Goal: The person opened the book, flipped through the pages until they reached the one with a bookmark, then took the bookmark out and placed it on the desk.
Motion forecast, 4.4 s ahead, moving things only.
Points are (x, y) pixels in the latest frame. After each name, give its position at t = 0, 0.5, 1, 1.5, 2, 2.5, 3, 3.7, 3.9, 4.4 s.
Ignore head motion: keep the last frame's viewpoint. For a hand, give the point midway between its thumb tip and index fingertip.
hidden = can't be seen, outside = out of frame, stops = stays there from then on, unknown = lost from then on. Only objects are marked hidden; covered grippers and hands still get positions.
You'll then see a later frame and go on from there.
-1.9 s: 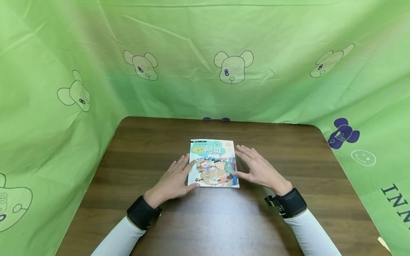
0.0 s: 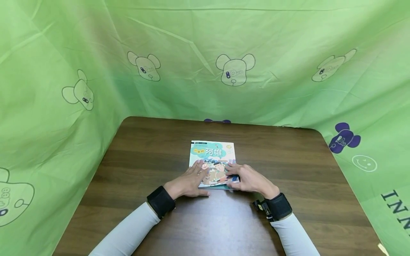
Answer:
illustrated children's book: (213, 164) (213, 165) (213, 164) (213, 165) (213, 165) (213, 164) (211, 164) (203, 162) (198, 162) (191, 162)
left hand: (214, 182) (217, 180) (216, 177) (215, 175) (213, 174) (212, 171) (204, 161) (190, 164) (185, 168) (192, 180)
right hand: (230, 181) (229, 177) (228, 173) (235, 164) (237, 164) (230, 176) stops

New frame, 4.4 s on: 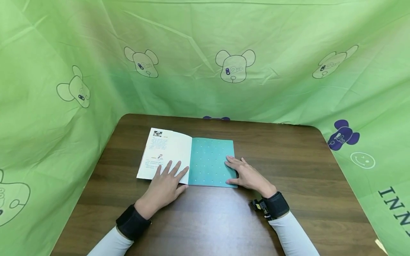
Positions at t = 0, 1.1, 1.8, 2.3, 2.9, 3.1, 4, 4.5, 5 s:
left hand: (191, 179) (195, 186) (196, 184) (197, 181) (201, 178) (199, 177) (189, 161) (186, 163) (188, 172)
right hand: (230, 173) (233, 176) (230, 172) (229, 166) (231, 165) (233, 161) (230, 170) unknown

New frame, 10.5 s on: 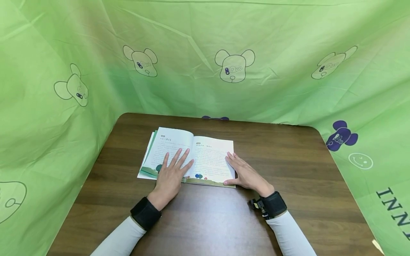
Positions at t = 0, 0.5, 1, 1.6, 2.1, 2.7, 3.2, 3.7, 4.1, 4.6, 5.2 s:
left hand: (188, 170) (189, 173) (193, 174) (196, 176) unknown
right hand: (230, 171) (230, 171) (230, 172) (229, 174) (229, 176) (229, 174) (232, 171) (233, 173) (234, 171) (233, 168) (239, 156)

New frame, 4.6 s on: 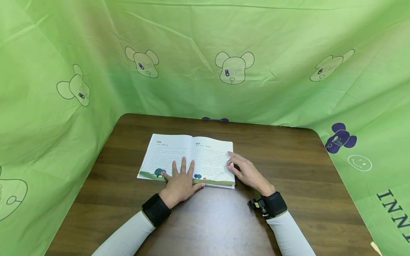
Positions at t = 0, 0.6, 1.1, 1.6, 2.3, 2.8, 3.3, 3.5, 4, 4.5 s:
left hand: (203, 173) (198, 170) (192, 167) (184, 169) (159, 157) (168, 162) (178, 167) (179, 169) (184, 171) (187, 174)
right hand: (233, 168) (238, 157) (231, 167) (230, 173) (230, 174) unknown

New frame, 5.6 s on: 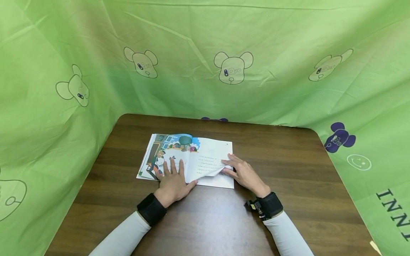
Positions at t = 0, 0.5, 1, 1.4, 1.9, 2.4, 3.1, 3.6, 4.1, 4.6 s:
left hand: (192, 171) (193, 171) (188, 167) (176, 161) (174, 159) (185, 167) (187, 171) unknown

